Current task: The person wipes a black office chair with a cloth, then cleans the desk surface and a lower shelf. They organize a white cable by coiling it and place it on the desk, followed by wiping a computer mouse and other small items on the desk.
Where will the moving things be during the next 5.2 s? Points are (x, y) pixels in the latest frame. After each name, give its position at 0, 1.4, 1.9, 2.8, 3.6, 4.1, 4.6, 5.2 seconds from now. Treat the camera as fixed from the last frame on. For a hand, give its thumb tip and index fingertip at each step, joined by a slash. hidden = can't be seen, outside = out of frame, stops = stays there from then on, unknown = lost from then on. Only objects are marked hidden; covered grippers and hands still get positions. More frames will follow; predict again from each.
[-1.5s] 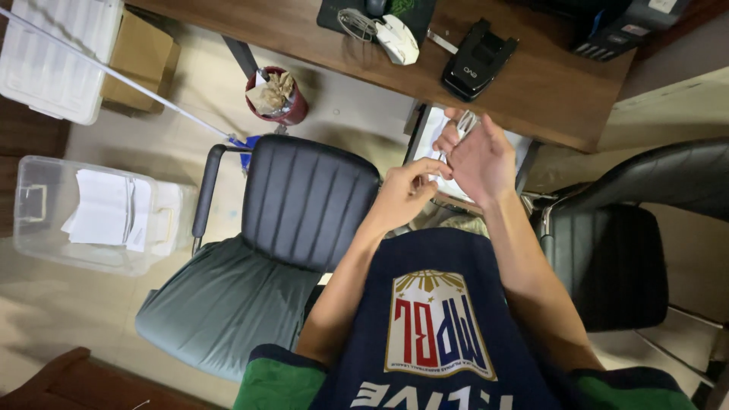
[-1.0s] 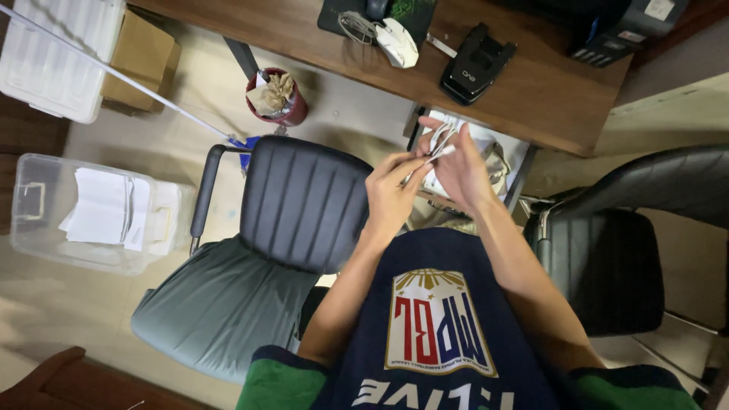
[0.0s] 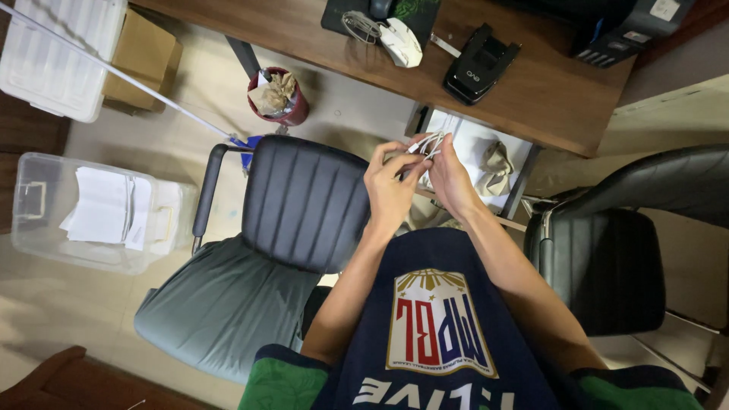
white charging cable: (427, 146) (419, 153) (412, 145) (401, 153) (407, 170) (415, 170) (422, 168) (422, 170)
left hand: (425, 164)/(419, 155) (428, 160)/(416, 132) (406, 155)/(400, 129) (395, 151)/(387, 138) (396, 152)/(401, 151) (405, 153)/(414, 148) (413, 146)/(415, 160) (418, 164)/(423, 164)
right hand: (454, 134)/(413, 142) (431, 140)/(408, 140) (414, 149)/(403, 147) (419, 160)/(418, 145) (419, 167)/(410, 151) (424, 161)/(418, 147) (426, 158)/(428, 151) (432, 157)/(431, 152)

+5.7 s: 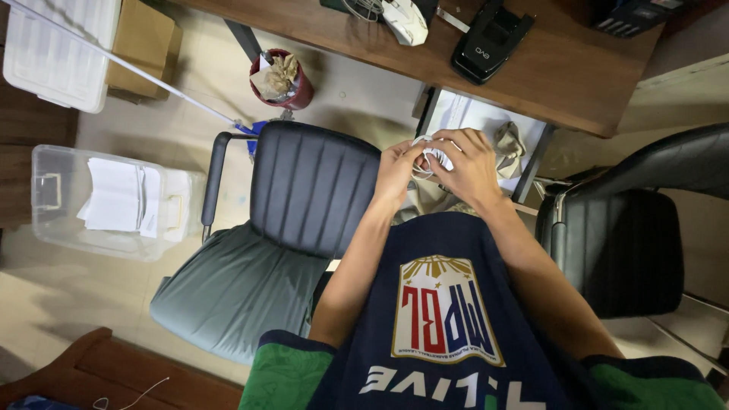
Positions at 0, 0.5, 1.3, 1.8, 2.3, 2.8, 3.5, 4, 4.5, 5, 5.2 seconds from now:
white charging cable: (429, 157) (441, 154) (455, 160) (457, 174) (460, 183) (464, 183) (454, 158) (473, 149) (518, 115) (533, 64) (533, 52)
left hand: (421, 144)/(428, 151) (439, 140)/(444, 142) (434, 143)/(456, 143) (439, 163)/(457, 161) (450, 174)/(461, 169) (441, 166)/(468, 168) (428, 140)/(452, 155) (466, 145)/(472, 141) (507, 120)/(508, 113) (524, 71)/(514, 56) (531, 50)/(520, 32)
right hand: (432, 155)/(433, 146) (445, 149)/(452, 141) (439, 167)/(458, 146) (456, 193)/(475, 172) (463, 201)/(486, 182) (466, 203)/(484, 167) (462, 167)/(476, 135) (481, 146)/(485, 129) (532, 112)/(543, 98) (546, 66)/(551, 49) (543, 59)/(553, 40)

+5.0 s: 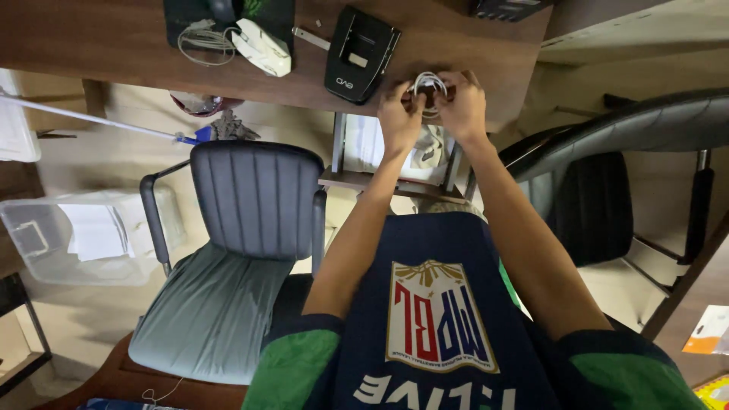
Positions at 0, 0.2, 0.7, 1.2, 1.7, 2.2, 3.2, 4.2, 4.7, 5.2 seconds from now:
beige cloth: (429, 148) (429, 148) (429, 148) (429, 148) (429, 148) (429, 148) (429, 148) (429, 148) (430, 144) (411, 153)
left hand: (422, 97)/(409, 82) (421, 79)/(406, 60) (424, 89)/(413, 53) (412, 96)/(420, 63) (412, 94)/(417, 72) (410, 96)/(421, 66) (422, 91)/(433, 68) (407, 158)/(404, 139) (390, 165)/(355, 140) (382, 178)/(349, 152)
right hand: (440, 95)/(441, 76) (436, 87)/(444, 62) (441, 85)/(445, 69) (440, 92)/(443, 84) (436, 90)/(434, 75) (447, 84)/(451, 82) (454, 89)/(457, 87) (445, 163)/(448, 150) (420, 153)/(456, 132) (409, 176)/(427, 159)

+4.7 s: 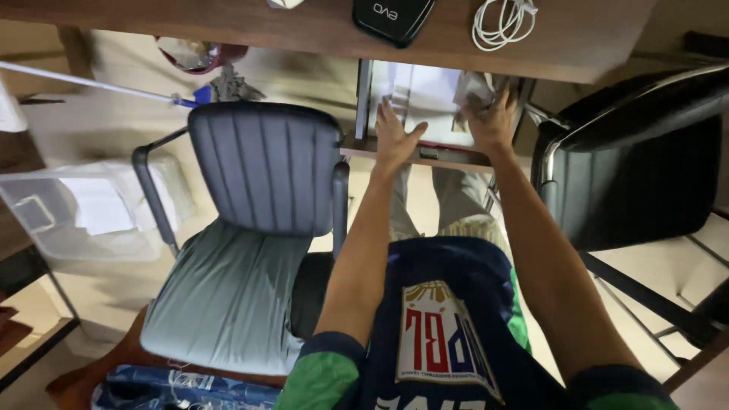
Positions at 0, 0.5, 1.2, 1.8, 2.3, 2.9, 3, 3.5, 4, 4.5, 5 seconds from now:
beige cloth: (475, 97) (438, 106) (409, 118) (379, 104) (368, 103) (374, 101) (373, 101) (372, 99) (376, 93) (394, 93) (405, 92)
stack of white papers: (426, 100) (426, 100) (426, 100) (411, 97) (418, 93) (413, 90) (411, 89) (412, 89) (409, 88) (400, 105) (400, 106)
left hand: (425, 126)/(381, 96) (413, 141)/(373, 112) (404, 119)/(355, 98) (402, 128)/(387, 99) (390, 111)/(381, 96) (397, 114)/(385, 98) (398, 115)/(384, 94) (401, 115)/(366, 91) (399, 100)/(358, 73) (396, 86)/(349, 68) (394, 92)/(355, 65)
right hand: (461, 109)/(508, 80) (447, 139)/(470, 116) (444, 146)/(455, 127) (428, 128)/(436, 109) (425, 130)/(431, 110) (429, 126)/(438, 109) (428, 126)/(436, 108) (428, 126)/(435, 105) (429, 124)/(438, 105) (433, 122)/(445, 105) (438, 122)/(451, 102)

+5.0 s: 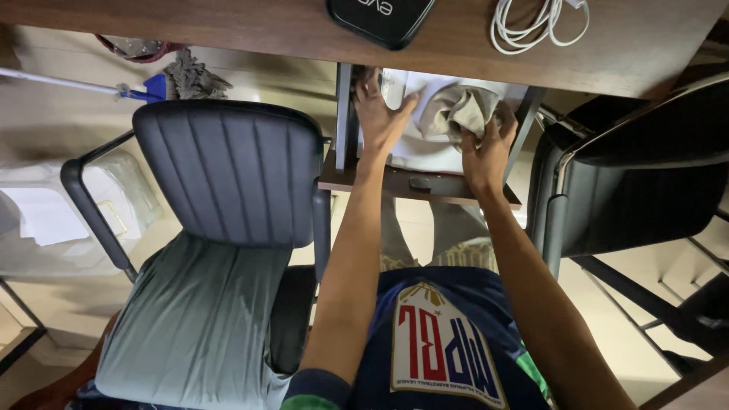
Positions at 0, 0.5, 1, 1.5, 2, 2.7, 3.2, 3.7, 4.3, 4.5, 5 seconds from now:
beige cloth: (458, 112) (467, 117) (466, 118) (465, 118) (473, 121) (474, 120) (470, 119) (474, 116) stops
black pouch with green patterned side: hidden hidden hidden hidden hidden hidden (386, 65) (406, 94) (405, 107) (398, 99) (425, 104)
stack of white papers: (424, 114) (432, 116) (440, 115) (448, 114) (478, 99) (483, 84) stops
left hand: (416, 96)/(370, 64) (411, 76)/(361, 65) (388, 76)/(361, 69) (393, 84)/(367, 63) (406, 78)/(391, 32) (404, 73)/(379, 31) (403, 74)/(380, 32) (382, 126)/(377, 107) (380, 117)/(367, 105) (381, 119)/(363, 96) (433, 134)/(436, 121)
right hand: (467, 132)/(483, 110) (473, 131)/(488, 115) (473, 136)/(484, 118) (471, 135)/(483, 118) (475, 144)/(491, 119) (473, 142)/(490, 120) (474, 142)/(488, 126) (476, 141)/(490, 123) (481, 141)/(493, 119) (480, 141)/(491, 121) (476, 142)/(488, 125)

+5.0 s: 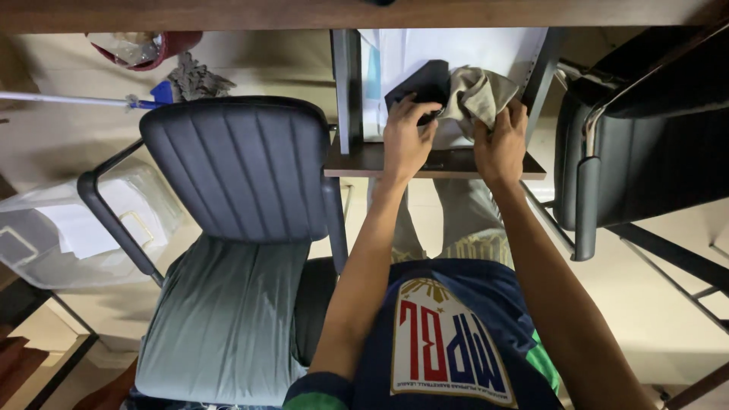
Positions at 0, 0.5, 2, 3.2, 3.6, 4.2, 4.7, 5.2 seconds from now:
white charging cable: hidden hidden (480, 2) (422, 130) (465, 139) (427, 153) (418, 146) (436, 147)
beige cloth: (480, 97) (544, 122) (481, 129) (474, 130) (532, 127) outside stops
black pouch with green patterned side: (419, 89) (483, 67) hidden (445, 90) stops
black hole punch: outside outside outside outside outside outside (299, 2) (318, 14)
left hand: (434, 119)/(434, 105) (474, 115)/(482, 101) (463, 90)/(467, 58) (413, 143)/(421, 118) (453, 147)/(468, 125) (389, 138)/(389, 124) (425, 160)/(420, 127) (421, 148)/(423, 114)
right hand: (481, 123)/(493, 103) (553, 150)/(586, 123) outside (483, 145)/(489, 122) (575, 149)/(582, 155) (478, 105)/(511, 63) outside outside

